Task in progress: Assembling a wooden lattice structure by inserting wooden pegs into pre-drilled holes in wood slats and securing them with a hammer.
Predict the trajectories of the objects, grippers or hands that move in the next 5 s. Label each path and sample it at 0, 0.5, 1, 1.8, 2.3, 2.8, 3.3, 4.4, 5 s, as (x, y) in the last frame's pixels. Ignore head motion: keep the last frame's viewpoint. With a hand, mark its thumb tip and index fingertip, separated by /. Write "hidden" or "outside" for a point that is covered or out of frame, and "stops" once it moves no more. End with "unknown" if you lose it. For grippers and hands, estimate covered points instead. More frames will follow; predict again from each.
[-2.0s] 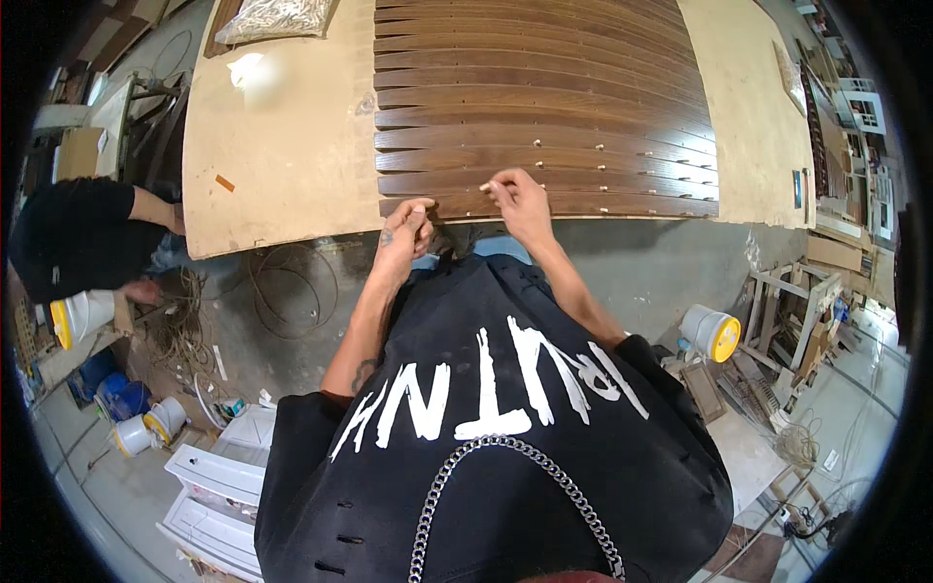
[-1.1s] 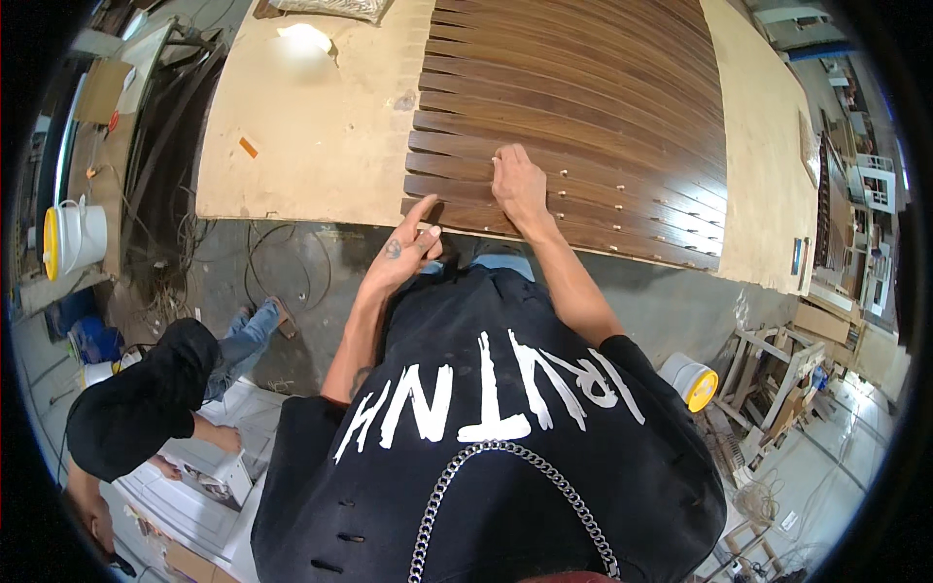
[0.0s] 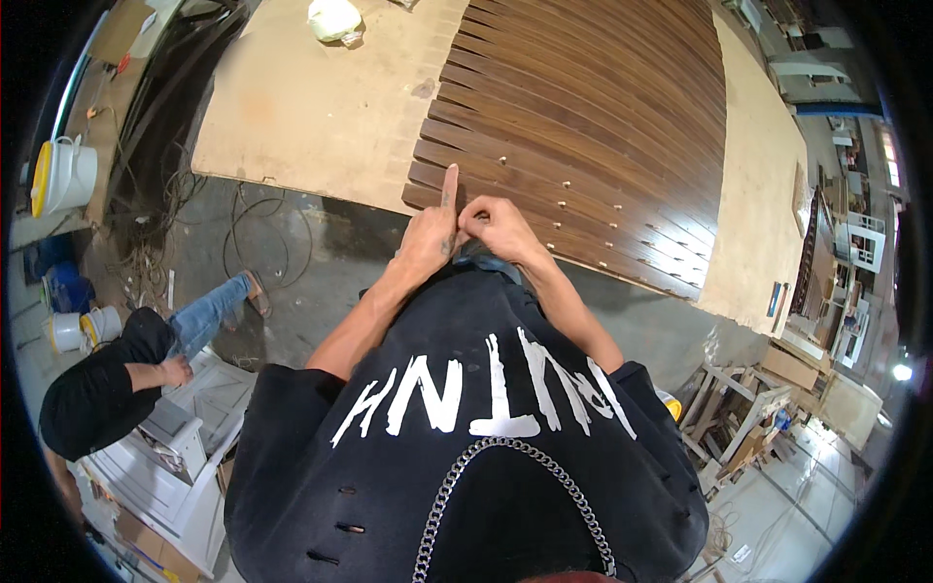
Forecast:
small wooden peg: (461, 219) (499, 179) (500, 183) (500, 183) (500, 183) (500, 183) (500, 183) (500, 183) hidden
small wooden peg: hidden hidden (434, 223) (496, 201) (495, 205) (495, 205) (495, 205) (495, 205) hidden
small wooden peg: hidden hidden hidden hidden (441, 225) (487, 229) (493, 230) (486, 229) hidden
left hand: (462, 232)/(442, 167) (408, 185)/(430, 196) (406, 175)/(442, 171) (411, 185)/(440, 198) (423, 180)/(444, 174) (395, 182)/(433, 185) (389, 184)/(436, 189) (401, 87)/(415, 86) (581, 118)/(565, 136)
right hand: (464, 225)/(463, 224) (501, 181)/(505, 176) (445, 224)/(439, 214) (504, 204)/(505, 200) (444, 229)/(447, 222) (494, 230)/(497, 225) (498, 228)/(503, 229) (515, 274)/(523, 260) (652, 276)/(650, 272)

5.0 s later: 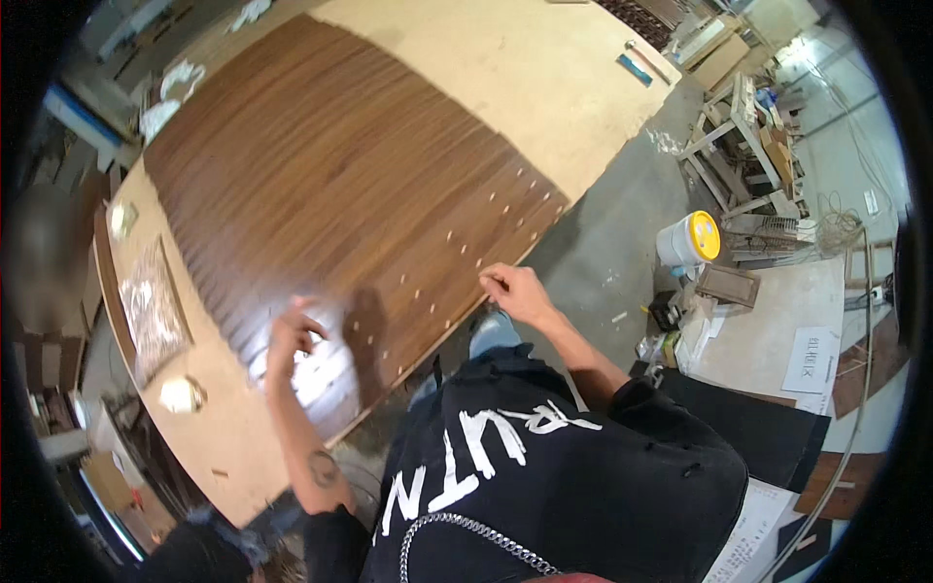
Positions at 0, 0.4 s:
left hand: (295, 302)/(317, 306) (573, 185)/(564, 177)
right hand: (489, 278)/(489, 274) (636, 114)/(640, 111)

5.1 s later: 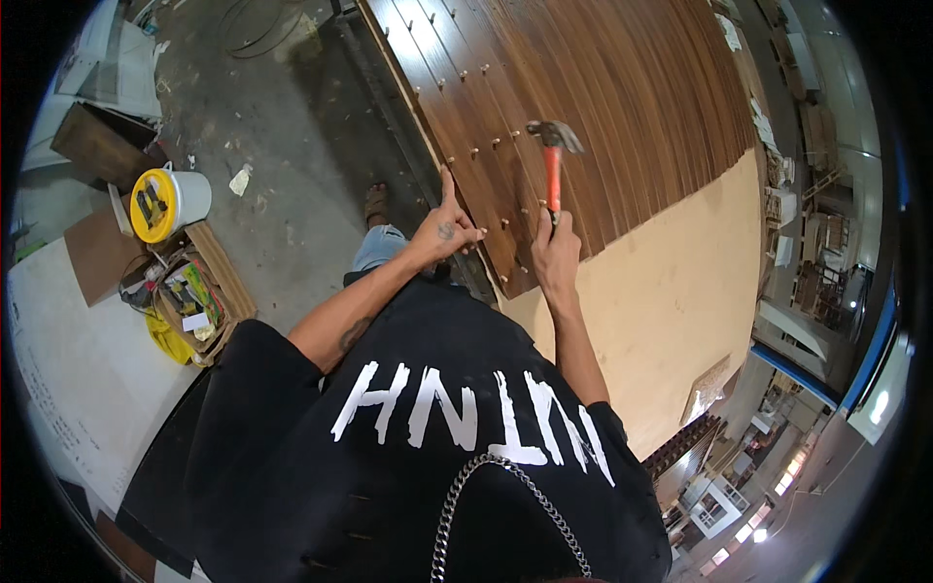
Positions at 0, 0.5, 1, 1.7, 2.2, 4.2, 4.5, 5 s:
claw hammer with orange handle: (553, 175) (500, 186) (490, 173) (515, 106) (498, 111) (412, 50) (425, 31) (459, 29)
left hand: (482, 230)/(436, 171) (479, 231)/(434, 172) (473, 225)/(453, 169) (447, 141)/(413, 109) (450, 140)/(413, 111) (424, 84)/(397, 55) (428, 70)/(392, 45) (396, 20)/(362, 8)
right hand: (541, 212)/(550, 221) (507, 229)/(517, 236) (490, 222)/(501, 224) (491, 153)/(501, 158) (500, 148)/(512, 161) (428, 85)/(448, 94) (427, 70)/(447, 82) (456, 63)/(467, 78)

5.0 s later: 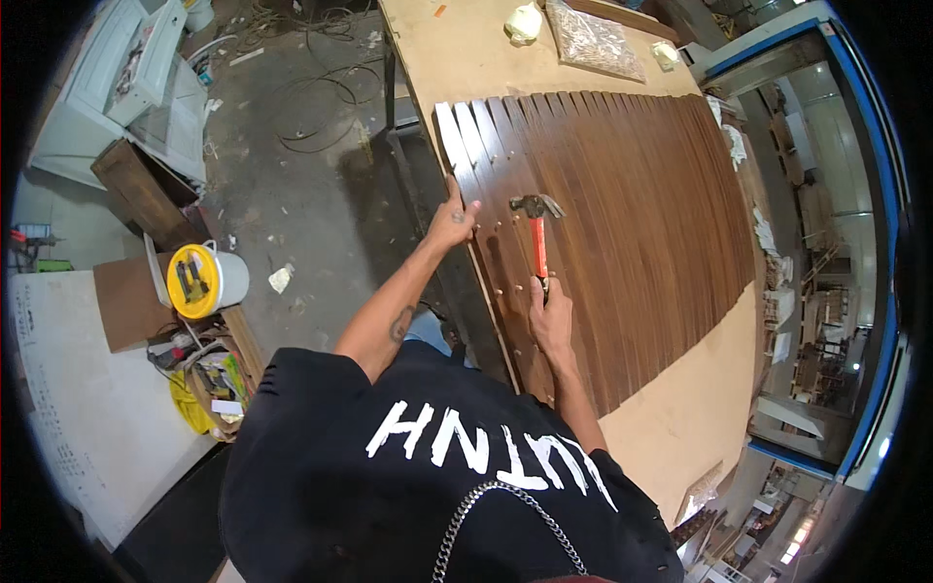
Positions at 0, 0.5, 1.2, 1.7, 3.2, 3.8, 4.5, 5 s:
claw hammer with orange handle: (538, 240) (487, 207) (517, 201) (539, 188) (546, 259) (590, 445) (599, 442) (599, 442)
bunch of four brown wooden slats: (513, 255) (513, 255) (513, 255) (513, 255) (513, 255) (474, 286) (482, 293) (485, 292)
left hand: (477, 204)/(443, 177) (479, 214)/(471, 231) (478, 213)/(443, 188) (480, 215)/(447, 192) (458, 192)/(450, 195) (465, 105)/(460, 90) (476, 96)/(468, 84) (482, 104)/(469, 88)
right hand: (535, 276)/(539, 286) (491, 235)/(503, 242) (516, 220)/(525, 230) (529, 212)/(535, 226) (534, 285)/(539, 299) (586, 456)/(582, 463) (581, 415)/(576, 423) (584, 414)/(575, 428)

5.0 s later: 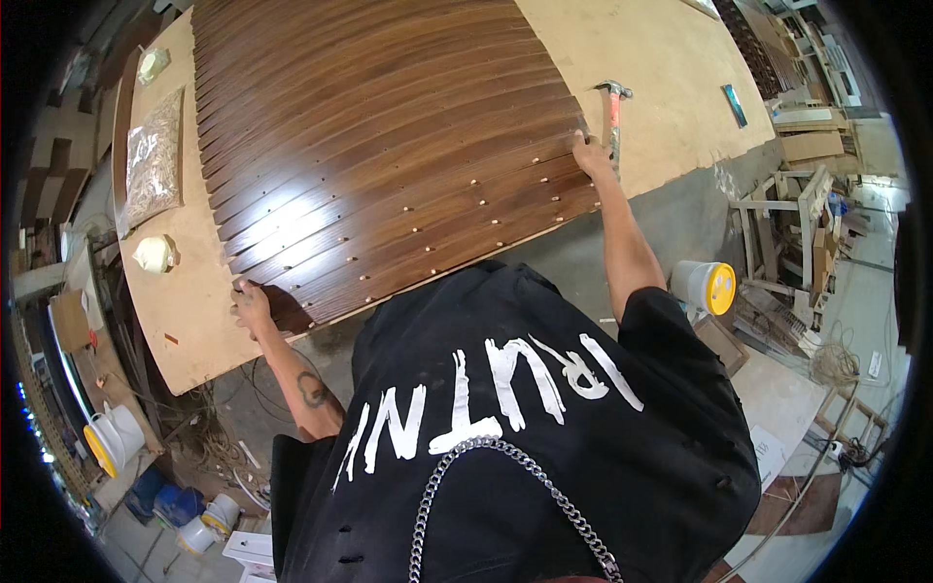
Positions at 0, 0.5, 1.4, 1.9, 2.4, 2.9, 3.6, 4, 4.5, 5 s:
bunch of four brown wooden slats: (434, 230) (428, 236) (423, 234) (425, 237) (419, 247) (422, 244) (523, 206) (635, 158) (703, 106) (701, 42)
left hand: (243, 281)/(231, 292) (245, 283)/(230, 294) (255, 279)/(240, 291) (255, 280)/(239, 293) (246, 279)/(231, 287) (261, 193)/(242, 196) (440, 84)/(421, 78) (597, 33)/(574, 21) (663, 8)/outside outside
right hand: (575, 133)/(590, 138) (577, 140)/(592, 142) (583, 138)/(601, 139) (582, 134)/(603, 136) (595, 154)/(615, 157) (626, 226)/(642, 235) (681, 321)/(686, 341) (725, 298)/(722, 318) (783, 206)/(784, 221) (777, 97)/(780, 107)

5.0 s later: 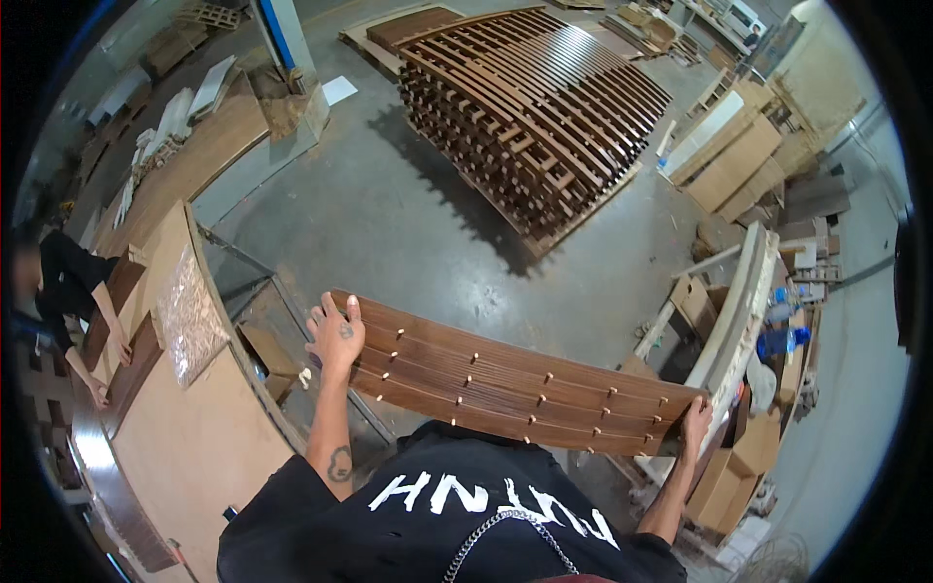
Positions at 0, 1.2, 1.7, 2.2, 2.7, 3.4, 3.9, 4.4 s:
bunch of four brown wooden slats: (510, 391) (470, 59) (477, 49) (489, 54) (488, 41) (490, 50) (493, 55) (503, 65)
left hand: (354, 304)/(325, 298) (369, 70)/(352, 89) (391, 64)/(377, 86) (414, 67)/(402, 88) (339, 89)/(339, 102) (301, 58)/(299, 69) (367, 26)/(367, 32) (407, 14)/(404, 18)
right hand: (697, 400)/(705, 403) (562, 39)/(575, 43) (543, 30)/(551, 33) (541, 34)/(550, 36) (457, 47)/(470, 50) (436, 71)/(451, 72) (436, 73)/(440, 76) (428, 71)/(437, 76)

